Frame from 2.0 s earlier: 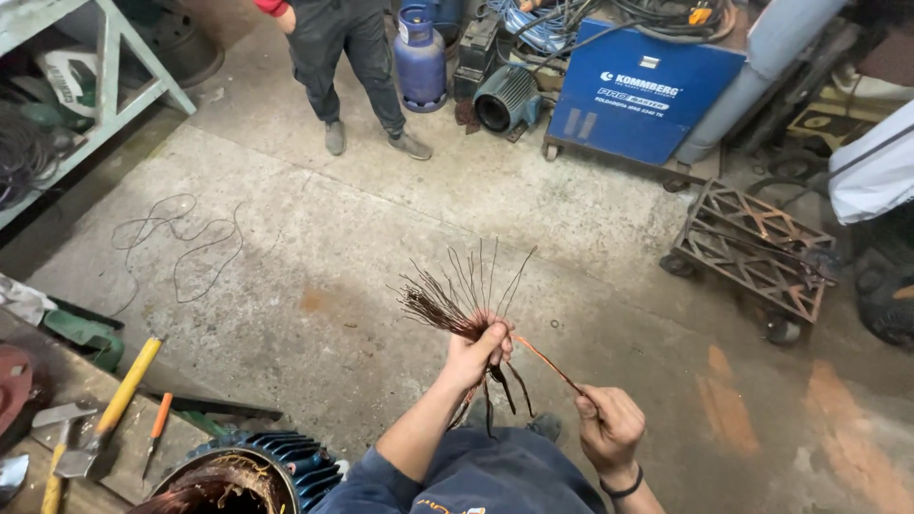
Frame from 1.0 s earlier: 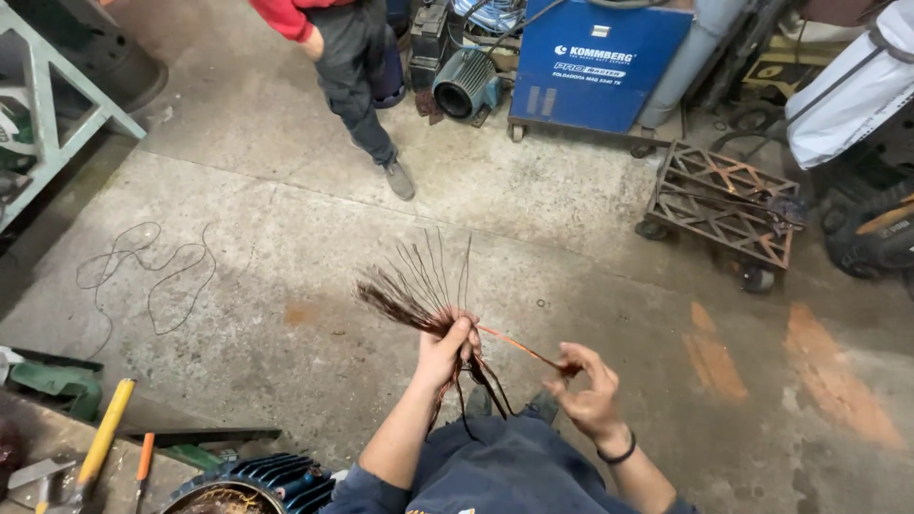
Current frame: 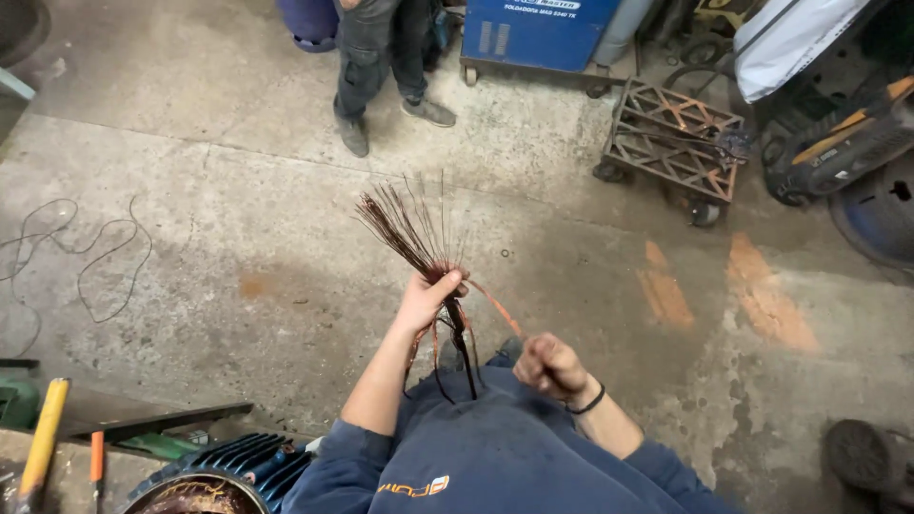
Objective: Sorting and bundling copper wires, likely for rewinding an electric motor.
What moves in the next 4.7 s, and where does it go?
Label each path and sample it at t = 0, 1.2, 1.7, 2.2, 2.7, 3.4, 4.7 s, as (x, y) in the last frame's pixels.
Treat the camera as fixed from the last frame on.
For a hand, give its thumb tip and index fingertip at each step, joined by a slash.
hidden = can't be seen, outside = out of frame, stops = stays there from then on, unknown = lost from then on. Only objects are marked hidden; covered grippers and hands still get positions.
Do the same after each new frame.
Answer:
bundle of copper wires: (438, 278) (462, 291) (465, 286) stops
left hand: (455, 270)/(459, 269) (480, 288)/(487, 289) (481, 277)/(485, 285) (479, 274)/(482, 287) (478, 276)/(481, 286) (481, 282)/(483, 291) (483, 284)/(488, 293)
right hand: (533, 340)/(530, 361) (488, 274)/(487, 272) (493, 268)/(495, 268) (494, 266)/(493, 272) (496, 268)/(497, 264) (498, 263)/(493, 259) (525, 263)/(512, 272)

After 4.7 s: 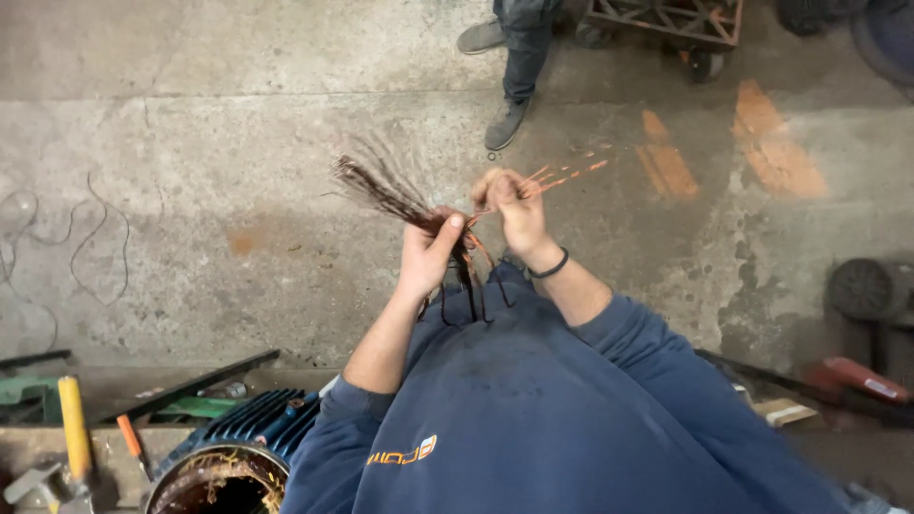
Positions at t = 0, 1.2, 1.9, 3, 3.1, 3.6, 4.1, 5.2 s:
bundle of copper wires: (443, 226) (449, 231) (450, 235) (402, 220) (411, 223) (438, 282) (421, 266) (388, 280)
left hand: (458, 217)/(465, 223) (469, 222)/(477, 230) (470, 225)/(477, 231) (416, 201)/(426, 215) (432, 200)/(441, 215) (464, 277)/(457, 261) (457, 245)/(445, 240) (431, 254)/(420, 246)
right hand: (499, 187)/(486, 198) (482, 198)/(479, 200) (457, 206)/(454, 203) (475, 243)/(465, 239) (472, 217)/(453, 210) (487, 271)/(488, 293) (508, 268)/(510, 257) (498, 301)/(496, 277)

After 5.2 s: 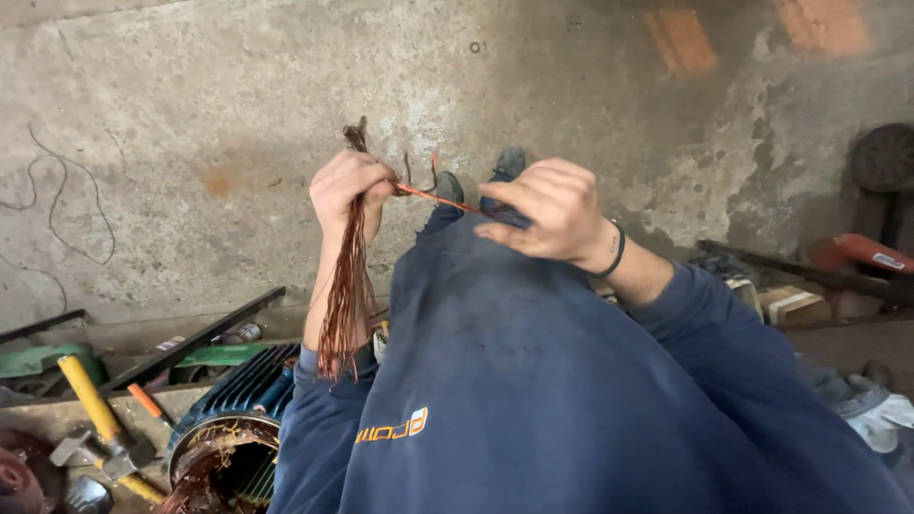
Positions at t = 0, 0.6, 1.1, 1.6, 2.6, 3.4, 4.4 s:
bundle of copper wires: (354, 221) (341, 196) (346, 192) (348, 185) (335, 182) (428, 174) (427, 173)
left hand: (399, 185)/(389, 174) (388, 173)/(383, 167) (389, 186)/(387, 180) (373, 177)/(387, 186) (340, 159)/(379, 172) (449, 171)/(451, 180) (441, 174)/(444, 165)
right hand: (483, 232)/(481, 202) (488, 242)/(490, 191) (487, 270)/(489, 274) (498, 206)/(498, 206) (493, 188)/(487, 205) (447, 178)/(441, 136) (453, 147)/(451, 131)

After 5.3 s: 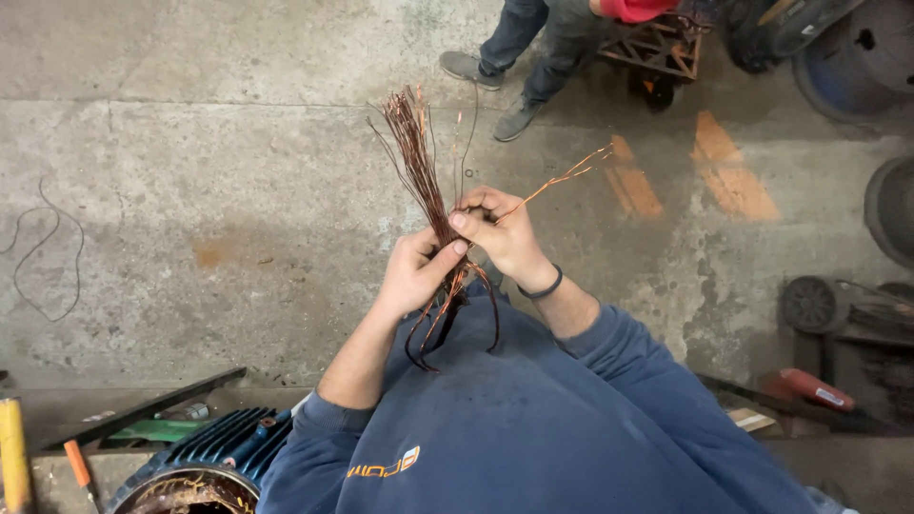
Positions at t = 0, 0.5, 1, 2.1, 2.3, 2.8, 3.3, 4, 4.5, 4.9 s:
bundle of copper wires: (450, 240) (452, 244) (452, 241) (454, 241) (456, 240) (451, 243) (443, 246) (447, 272) (412, 248) (415, 255)
left hand: (461, 245)/(461, 245) (464, 247)/(465, 247) (463, 247)/(468, 242) (466, 244)/(468, 244) (469, 246)/(470, 241) (461, 238)/(465, 246) (467, 239)/(467, 255) (456, 274)/(466, 267) (443, 243)/(441, 232) (461, 248)/(456, 229)
right hand: (457, 219)/(457, 213) (458, 224)/(462, 211) (460, 216)/(465, 222) (458, 218)/(457, 210) (460, 215)/(463, 213) (479, 219)/(484, 199) (625, 219)/(645, 196) (495, 302)/(486, 304) (487, 280)/(472, 289) (496, 292)/(470, 307)

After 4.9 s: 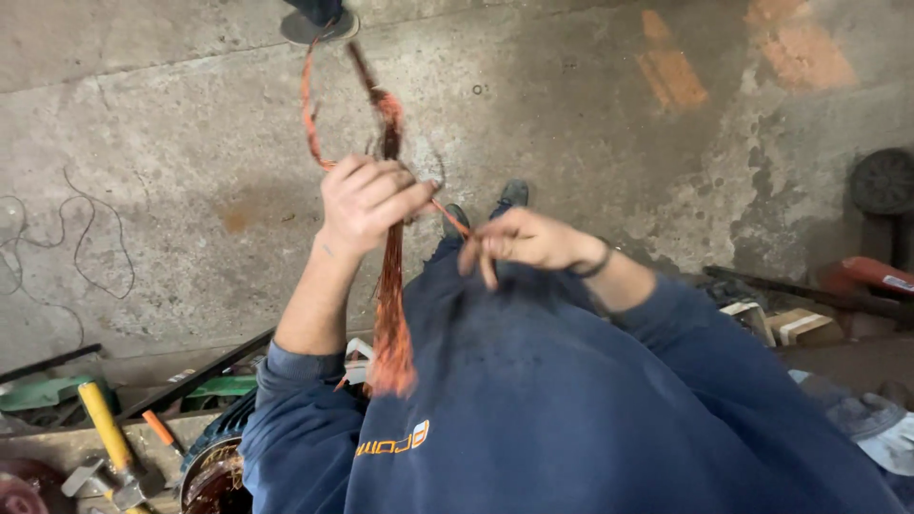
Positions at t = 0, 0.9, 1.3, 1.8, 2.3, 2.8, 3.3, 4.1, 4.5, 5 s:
bundle of copper wires: (391, 221) (375, 202) (366, 215) (376, 205) (370, 206) (383, 201) (354, 196) (455, 210) (441, 192) (421, 190)
left hand: (441, 205)/(431, 185) (419, 185)/(406, 178) (405, 201)/(395, 194) (410, 191)/(400, 185) (402, 194)/(400, 190) (406, 198)/(402, 189) (333, 179)/(368, 184) (479, 199)/(480, 199) (452, 191)/(460, 197) (434, 187)/(436, 182)
right hand: (487, 249)/(465, 265) (503, 214)/(503, 216) (496, 239)/(501, 200) (524, 191)/(517, 185) (513, 212)/(506, 203) (521, 199)/(519, 201) (485, 234)/(482, 242) (469, 198)/(461, 176) (477, 153)/(472, 148) (449, 166)/(446, 163)

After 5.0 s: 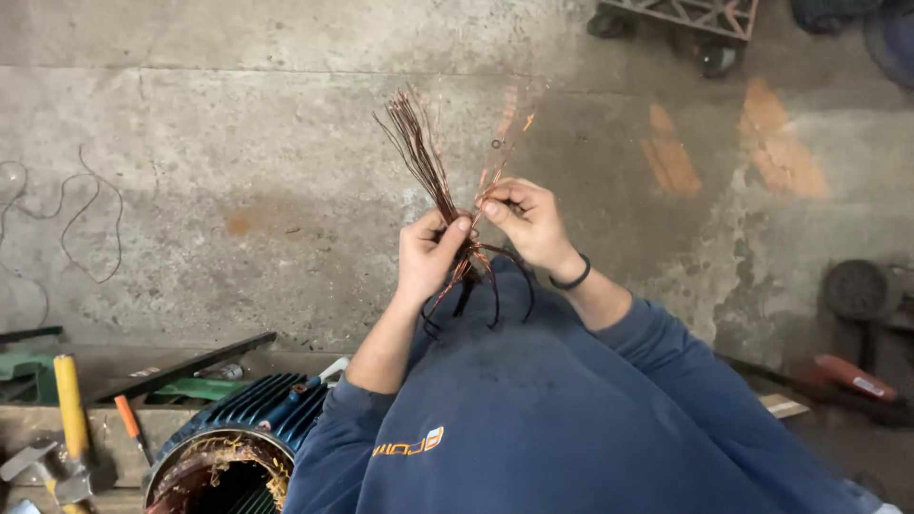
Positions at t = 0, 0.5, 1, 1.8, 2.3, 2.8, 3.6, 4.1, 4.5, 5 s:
right hand: (486, 208)/(482, 205) (484, 210)/(486, 210) (488, 209)/(487, 212) (486, 212)/(485, 205) (474, 209)/(464, 188) (469, 209)/(460, 198) (491, 196)/(483, 198) (466, 213)/(466, 210) (477, 202)/(472, 203) (479, 197)/(476, 191)

